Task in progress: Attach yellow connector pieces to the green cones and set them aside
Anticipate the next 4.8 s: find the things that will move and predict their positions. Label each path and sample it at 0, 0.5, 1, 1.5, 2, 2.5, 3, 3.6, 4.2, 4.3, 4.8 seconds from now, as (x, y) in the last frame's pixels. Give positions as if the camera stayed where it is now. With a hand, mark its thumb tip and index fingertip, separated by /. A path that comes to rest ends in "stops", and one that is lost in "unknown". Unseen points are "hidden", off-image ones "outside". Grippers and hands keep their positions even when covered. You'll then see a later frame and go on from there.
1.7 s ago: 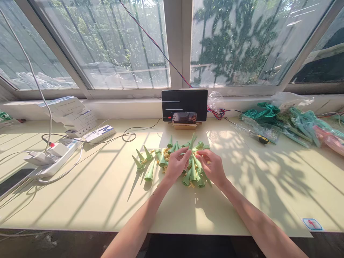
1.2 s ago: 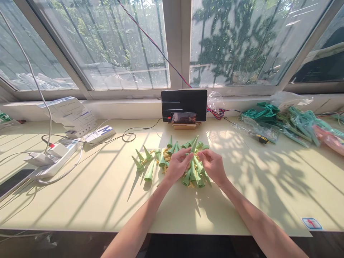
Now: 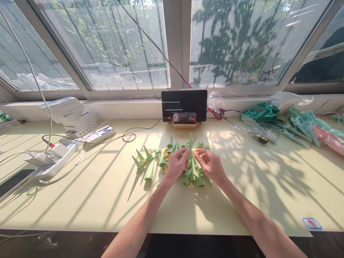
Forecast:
green cone: (190, 145) (192, 145) (194, 148) (194, 148) (189, 145) (191, 146) (193, 146) (197, 152) (193, 145) stops
yellow connector piece: (193, 151) (195, 152) (196, 154) (196, 154) (193, 151) (194, 152) (196, 152) (198, 156) (195, 153) stops
left hand: (191, 150)/(193, 150) (192, 152)/(194, 150) (193, 155)/(195, 149) (194, 155)/(195, 149) (191, 151)/(192, 152) (191, 151)/(194, 154) (194, 155)/(195, 149) (195, 157)/(199, 151) (193, 153)/(192, 149) (193, 154)/(192, 149) (191, 151)/(193, 149)
right hand: (195, 155)/(194, 153) (197, 155)/(195, 158) (197, 153)/(198, 162) (197, 152)/(198, 162) (195, 155)/(196, 154) (197, 155)/(196, 155) (199, 154)/(198, 157) (199, 151)/(203, 162) (196, 153)/(196, 157) stops

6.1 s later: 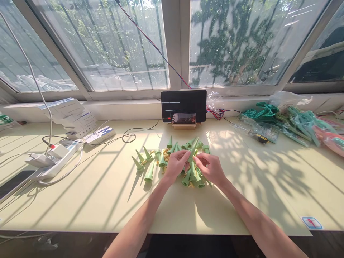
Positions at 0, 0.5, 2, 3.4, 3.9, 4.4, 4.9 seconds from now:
green cone: (193, 150) (194, 148) (193, 148) (183, 143) (182, 143) (182, 141) (185, 140)
left hand: (191, 152)/(193, 157) (193, 153)/(193, 161) (195, 156)/(193, 158) (183, 155)/(184, 148) (182, 153)/(183, 148) (183, 153)/(184, 148) (186, 150)/(185, 147)
right hand: (195, 158)/(196, 165) (191, 160)/(197, 165) (192, 160)/(196, 164) (154, 159)/(157, 161) unknown

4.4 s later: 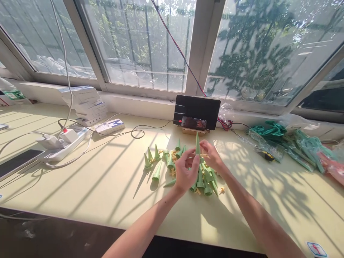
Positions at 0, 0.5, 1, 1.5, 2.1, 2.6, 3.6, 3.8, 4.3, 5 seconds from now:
green cone: (198, 145) (198, 144) (197, 144) (194, 148) (196, 160) (197, 156) (195, 157) (197, 158) (195, 159) (193, 149)
left hand: (198, 156)/(198, 151) (200, 154)/(197, 151) (198, 153)/(195, 150) (196, 151)/(194, 152) (200, 159)/(194, 165) (202, 157)/(201, 159) (199, 154)/(198, 160) (196, 156)/(195, 160) (196, 161)/(194, 163) (194, 152)/(192, 152)

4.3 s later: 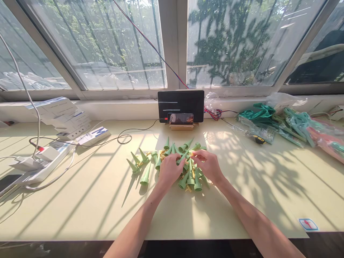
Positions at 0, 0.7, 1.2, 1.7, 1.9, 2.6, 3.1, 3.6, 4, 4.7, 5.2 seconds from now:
green cone: (183, 157) (179, 147) (182, 146) (184, 146) stops
left hand: (185, 158)/(183, 161) (180, 151)/(180, 151) (183, 152)/(181, 151) (185, 152)/(184, 152) (185, 153)/(184, 152) stops

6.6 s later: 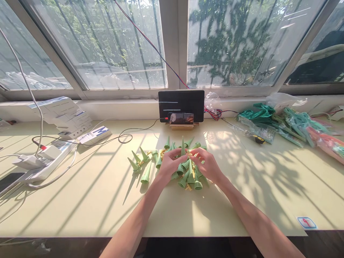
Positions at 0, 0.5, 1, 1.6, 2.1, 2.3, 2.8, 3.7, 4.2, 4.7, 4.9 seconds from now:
green cone: (183, 147) (184, 148) (186, 149) (187, 151) (187, 151) (187, 151) (184, 152) (123, 154) (129, 158) stops
left hand: (189, 154)/(188, 151) (190, 156)/(190, 152) (191, 157)/(192, 152) (191, 158)/(192, 153) (190, 158)/(192, 153) (191, 158)/(191, 153) (189, 160)/(188, 156) (130, 159)/(128, 157) (134, 161)/(131, 160) (136, 161)/(132, 161) (137, 161)/(133, 161)
right hand: (191, 155)/(190, 156) (192, 155)/(192, 159) (193, 155)/(197, 164) (194, 154)/(197, 164) (194, 154)/(198, 164) (194, 154)/(198, 164) (193, 154)/(196, 164) (191, 156)/(193, 168) stops

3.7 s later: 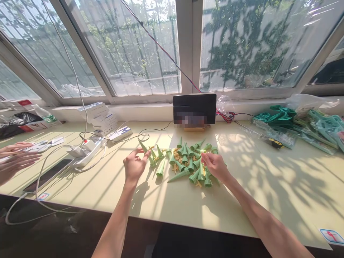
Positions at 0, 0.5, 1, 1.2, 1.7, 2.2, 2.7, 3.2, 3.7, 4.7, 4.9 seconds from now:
green cone: (161, 167) (161, 167) (161, 167) (161, 167) (161, 167) (161, 167) (161, 156) (185, 139) (178, 137) (175, 138) (175, 138)
left hand: (149, 152)/(147, 151) (152, 154)/(149, 154) (153, 155)/(150, 155) (154, 155)/(151, 155) (150, 158)/(146, 158) (164, 170)/(160, 170) (165, 161)/(160, 160) (190, 144)/(187, 142) (177, 142)/(180, 142) (176, 142)/(175, 143) (175, 142)/(174, 143)
right hand: (202, 154)/(204, 165) (202, 154)/(204, 166) (202, 154)/(204, 166) (202, 155)/(204, 166) (202, 155)/(204, 166) (202, 154)/(205, 166) (203, 153)/(205, 164) (199, 157)/(204, 167) (183, 166)/(181, 167) (176, 166)/(177, 170) (176, 168)/(177, 169)

